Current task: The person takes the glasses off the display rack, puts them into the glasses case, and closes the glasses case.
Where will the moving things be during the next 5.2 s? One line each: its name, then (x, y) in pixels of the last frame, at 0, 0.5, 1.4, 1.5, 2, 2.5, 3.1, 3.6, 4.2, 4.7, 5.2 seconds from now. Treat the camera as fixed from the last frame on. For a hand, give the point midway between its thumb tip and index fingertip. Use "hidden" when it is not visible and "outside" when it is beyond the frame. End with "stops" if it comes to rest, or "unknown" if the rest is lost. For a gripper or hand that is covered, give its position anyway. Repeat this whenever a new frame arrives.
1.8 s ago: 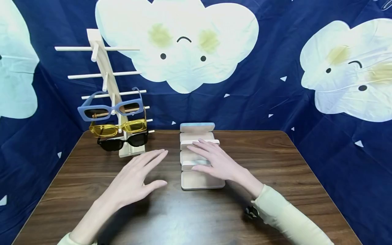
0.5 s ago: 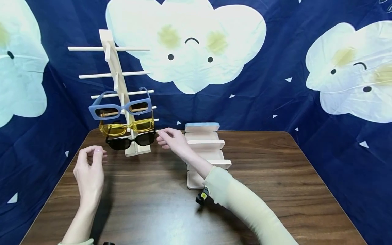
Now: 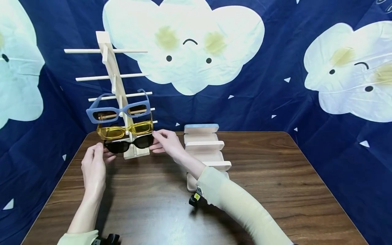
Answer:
black sunglasses: (130, 144) (132, 145) (146, 156) (150, 157) (165, 159) (182, 158) (199, 160) (206, 162) (208, 164) stops
left hand: (96, 145) (99, 148) (113, 159) (116, 160) (132, 161) (151, 158) (166, 155) (174, 155) (176, 158) stops
right hand: (145, 135) (146, 136) (160, 141) (162, 142) (178, 144) (195, 147) (212, 150) (219, 153) (221, 155) stops

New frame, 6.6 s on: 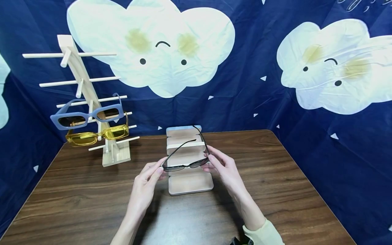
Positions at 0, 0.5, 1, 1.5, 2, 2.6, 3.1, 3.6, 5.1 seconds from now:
black sunglasses: (186, 166) (187, 167) (186, 167) (186, 167) (186, 168) (185, 170) (186, 173) (190, 179) (191, 180)
left hand: (158, 162) (159, 164) (160, 164) (160, 165) (159, 165) (158, 167) (159, 169) (162, 175) (165, 177)
right hand: (203, 152) (202, 152) (201, 152) (200, 154) (198, 157) (197, 161) (198, 164) (201, 172) (203, 175)

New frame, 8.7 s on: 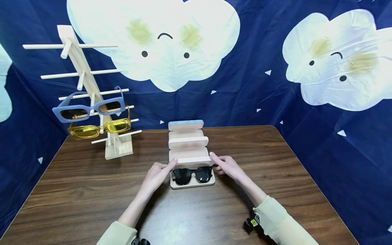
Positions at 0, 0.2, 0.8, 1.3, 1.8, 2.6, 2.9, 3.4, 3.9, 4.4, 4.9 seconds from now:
white glasses case: (192, 174) (192, 174) (192, 174) (192, 175) (192, 175) (192, 176) (191, 176) (191, 178) (189, 180) (186, 182) (168, 182)
left hand: (165, 169) (167, 169) (171, 167) (171, 167) (172, 169) (169, 172) (169, 173) (169, 178) (167, 181) (167, 181) (156, 168)
right hand: (207, 161) (205, 162) (204, 165) (204, 168) (205, 170) (205, 171) (203, 173) (203, 177) (203, 179) (203, 175) (200, 158)

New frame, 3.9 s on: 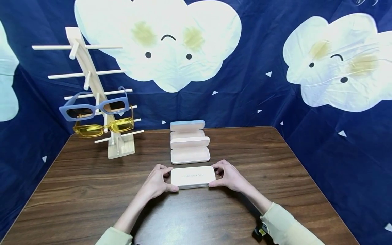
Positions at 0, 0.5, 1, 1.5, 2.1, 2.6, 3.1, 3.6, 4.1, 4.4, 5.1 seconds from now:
yellow sunglasses: (105, 127) (105, 127) (105, 127) (105, 127) (105, 127) (105, 127) (105, 127) (105, 129) (104, 129) (106, 133) (117, 140)
left hand: (169, 180) (169, 180) (158, 167) (139, 162) (107, 157) (84, 146) (66, 133) (69, 130) (69, 130) (70, 134) (80, 145)
right hand: (204, 178) (204, 174) (201, 157) (187, 146) (164, 134) (147, 128) (133, 122) (125, 120) (125, 121) (126, 122) (137, 126)

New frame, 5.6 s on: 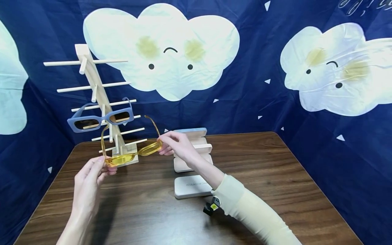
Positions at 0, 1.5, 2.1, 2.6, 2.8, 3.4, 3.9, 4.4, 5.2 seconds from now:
yellow sunglasses: (135, 154) (178, 164) (191, 167) (193, 169) (194, 170) stops
left hand: (100, 159) (148, 161) (161, 160) (165, 162) (166, 163) (167, 165) (168, 168) (170, 171) (169, 172)
right hand: (152, 139) (195, 153) (206, 157) (208, 159) (209, 161) (209, 162) (209, 162) stops

